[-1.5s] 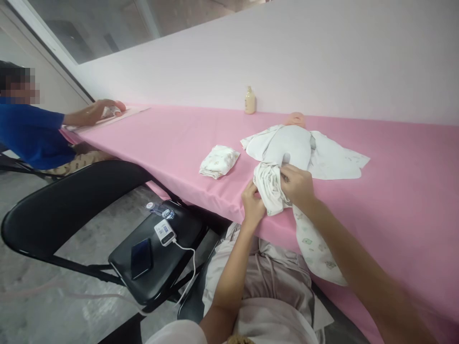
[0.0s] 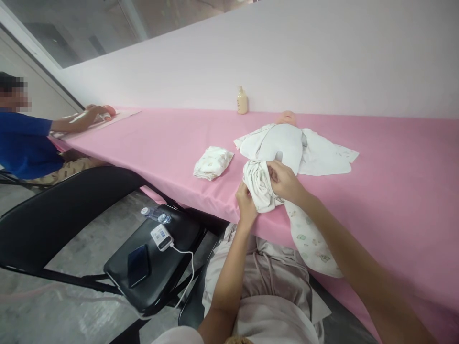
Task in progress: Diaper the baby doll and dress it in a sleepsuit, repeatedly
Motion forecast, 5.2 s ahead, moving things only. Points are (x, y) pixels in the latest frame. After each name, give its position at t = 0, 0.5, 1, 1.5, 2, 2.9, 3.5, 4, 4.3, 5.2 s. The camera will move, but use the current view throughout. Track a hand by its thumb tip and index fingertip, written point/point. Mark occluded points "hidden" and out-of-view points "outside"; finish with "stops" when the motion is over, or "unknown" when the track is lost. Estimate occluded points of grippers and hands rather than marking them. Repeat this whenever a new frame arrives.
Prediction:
right hand: (268, 176)/(262, 174) (271, 178)/(261, 174) (274, 181)/(262, 176) (271, 180)/(259, 176) (273, 181)/(259, 177) (270, 179)/(256, 174) (268, 179)/(259, 176) (268, 179)/(264, 181) (269, 178)/(265, 183) (267, 176)/(266, 171)

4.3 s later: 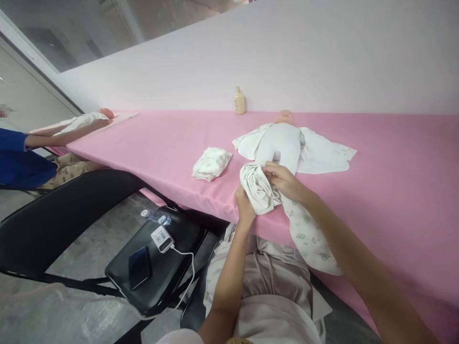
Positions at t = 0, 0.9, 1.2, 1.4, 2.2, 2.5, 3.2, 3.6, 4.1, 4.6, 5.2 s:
right hand: (267, 178)/(264, 183) (265, 176)/(265, 171) (268, 180)/(266, 175) (271, 181)/(268, 177) (268, 180)/(266, 175) (268, 180)/(266, 176) (266, 175)/(267, 174) (264, 175)/(268, 171) (268, 177)/(265, 179) (267, 175)/(269, 179) (346, 245)/(372, 251)

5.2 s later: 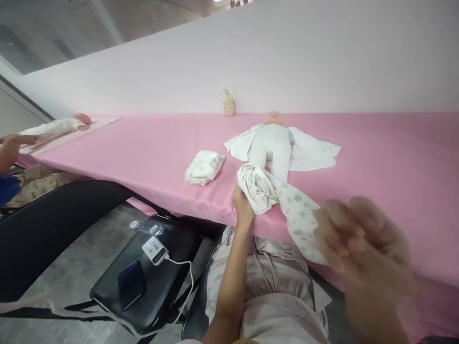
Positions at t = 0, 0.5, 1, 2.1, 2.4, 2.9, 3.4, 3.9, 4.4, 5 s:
white patterned sleepsuit pants: (275, 195) (273, 193) (270, 201) (277, 200) (283, 191) (286, 191) (284, 190) (283, 192) (289, 192) (281, 193)
left hand: (257, 187)/(251, 178) (256, 187)/(252, 179) (259, 187)/(253, 180) (254, 183)/(250, 174) (248, 173)/(247, 165) (276, 173)/(277, 156) (257, 177)/(258, 175) (259, 181)/(256, 171) (282, 172)/(280, 155) (268, 155)/(268, 155)
right hand: (347, 234)/(371, 237) (301, 235)/(304, 226) (269, 178)/(263, 183) (258, 181)/(257, 176) (270, 166)/(267, 163) (274, 163)/(279, 157) (275, 163)/(275, 164) (266, 177)/(264, 163) (279, 161)/(281, 158) (271, 169)/(270, 166)

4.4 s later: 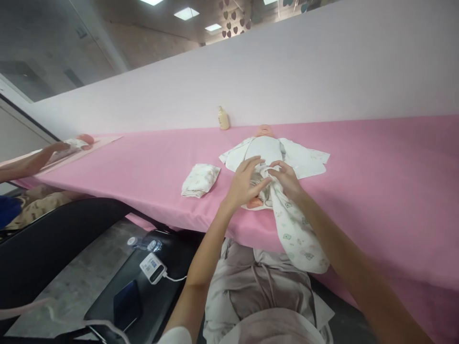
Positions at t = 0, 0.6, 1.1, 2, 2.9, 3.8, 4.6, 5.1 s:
white patterned sleepsuit pants: (279, 202) (273, 203) (269, 203) (266, 202) (260, 195) (259, 189) stops
left hand: (270, 183)/(267, 167) (258, 166)/(259, 167) (259, 179)/(264, 172) (259, 179)/(265, 171) (258, 182)/(264, 169) (260, 170)/(264, 166) (261, 170)/(262, 156) (259, 177)/(263, 168)
right hand: (268, 172)/(271, 169) (261, 180)/(261, 177) unknown

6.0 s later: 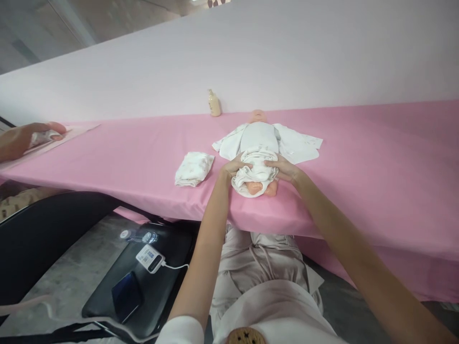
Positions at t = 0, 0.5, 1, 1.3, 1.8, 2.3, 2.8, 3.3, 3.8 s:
left hand: (255, 167)/(260, 153) (257, 158)/(260, 152) (252, 163)/(256, 149) (254, 164)/(257, 153) (257, 159)/(255, 163) (256, 160)/(248, 164) (258, 168)/(256, 163) (258, 171)/(253, 167) (259, 167)/(248, 167)
right hand: (262, 163)/(258, 153) (264, 154)/(261, 153) (263, 164)/(259, 153) (265, 166)/(261, 155) (269, 150)/(263, 153) stops

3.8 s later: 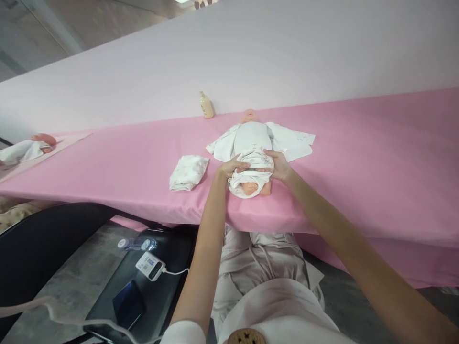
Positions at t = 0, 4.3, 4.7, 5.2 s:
white patterned sleepsuit pants: (252, 171) (265, 168) (263, 171) (262, 172)
left hand: (253, 167)/(242, 167) (271, 185)/(271, 175) (256, 153)/(254, 161) (255, 157)/(250, 157)
right hand: (261, 150)/(257, 155) (268, 146)/(268, 153) (273, 143)/(273, 148) (269, 153)/(268, 150)

